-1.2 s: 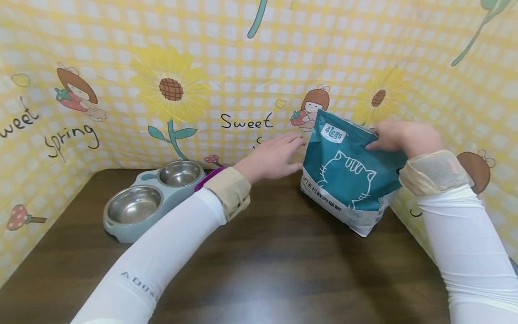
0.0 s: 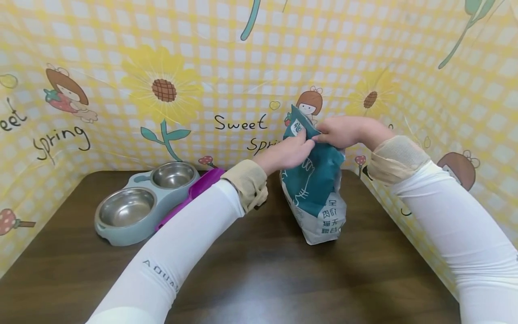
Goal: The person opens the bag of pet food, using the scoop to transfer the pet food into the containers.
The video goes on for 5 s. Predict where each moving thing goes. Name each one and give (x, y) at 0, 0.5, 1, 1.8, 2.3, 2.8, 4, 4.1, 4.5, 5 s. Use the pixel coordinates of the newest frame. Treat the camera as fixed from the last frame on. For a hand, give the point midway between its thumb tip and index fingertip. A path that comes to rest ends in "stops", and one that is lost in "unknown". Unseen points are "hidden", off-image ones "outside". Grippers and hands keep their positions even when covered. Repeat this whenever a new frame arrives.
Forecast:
left hand: (301, 132) (310, 131) (315, 145) (318, 151) (316, 154) (315, 155) (307, 140) (307, 139) (301, 143) (295, 145)
right hand: (311, 142) (313, 138) (315, 139) (318, 148) (326, 153) (335, 150) (324, 141) (324, 141) (328, 138) (335, 138)

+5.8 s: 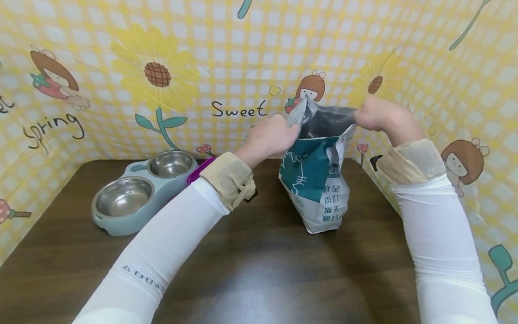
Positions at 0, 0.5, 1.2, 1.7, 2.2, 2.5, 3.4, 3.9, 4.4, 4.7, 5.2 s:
teal and white pet food bag: (316, 166) (315, 164) (344, 160) (326, 173) (313, 172) (306, 173) (324, 172) (318, 172) stops
left hand: (284, 131) (285, 131) (307, 151) (286, 172) (271, 185) (265, 187) (282, 192) (279, 197) (280, 190) (288, 202) (282, 195)

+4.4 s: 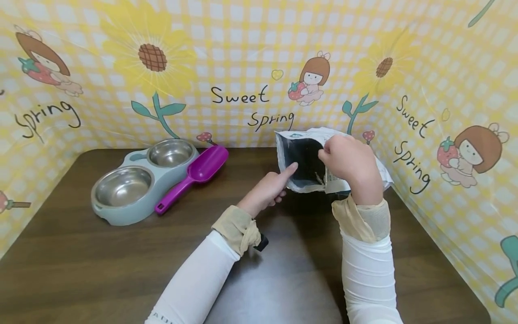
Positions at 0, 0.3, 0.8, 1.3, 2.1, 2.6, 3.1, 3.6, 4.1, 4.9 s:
left hand: (283, 181) (291, 193) (285, 186) (277, 184) (272, 185) (273, 183) (259, 161) (203, 150) (175, 168) (180, 178)

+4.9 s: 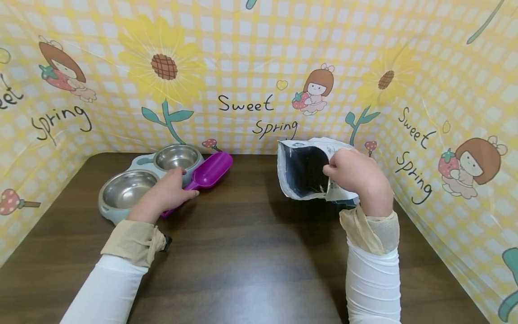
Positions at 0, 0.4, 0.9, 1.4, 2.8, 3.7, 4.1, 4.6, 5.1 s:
purple plastic scoop: (202, 178) (202, 178) (201, 178) (202, 179) (200, 178) (200, 179) (200, 178) (203, 178) (211, 165)
left hand: (185, 182) (184, 190) (183, 199) (182, 200) (181, 199) (180, 199) (179, 198) (185, 190) (189, 178)
right hand: (325, 173) (325, 173) (323, 179) (315, 184) (322, 179) stops

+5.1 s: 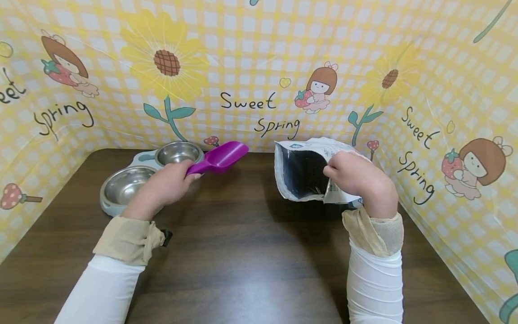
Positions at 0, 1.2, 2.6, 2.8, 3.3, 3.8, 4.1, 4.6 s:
purple plastic scoop: (214, 162) (255, 175) (285, 175) (286, 175) (290, 174) (293, 169) (295, 173) (295, 181)
left hand: (191, 176) (221, 184) (257, 180) (259, 178) (268, 179) (275, 176) (277, 180) (279, 185)

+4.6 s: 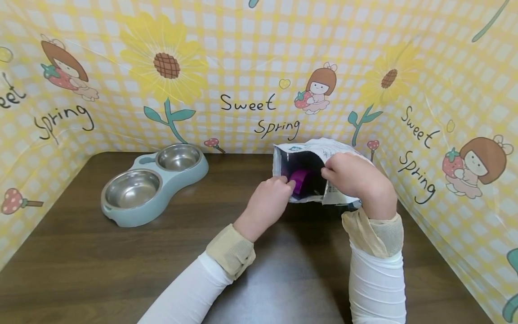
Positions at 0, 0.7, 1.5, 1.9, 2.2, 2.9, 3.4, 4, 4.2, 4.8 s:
purple plastic scoop: (296, 182) (295, 184) (295, 184) (292, 175) (292, 174) (291, 175) (288, 173) (286, 175) (287, 176) (288, 179)
left hand: (280, 186) (279, 190) (278, 187) (268, 181) (268, 180) (264, 180) (257, 178) (257, 180) (259, 183) (260, 183)

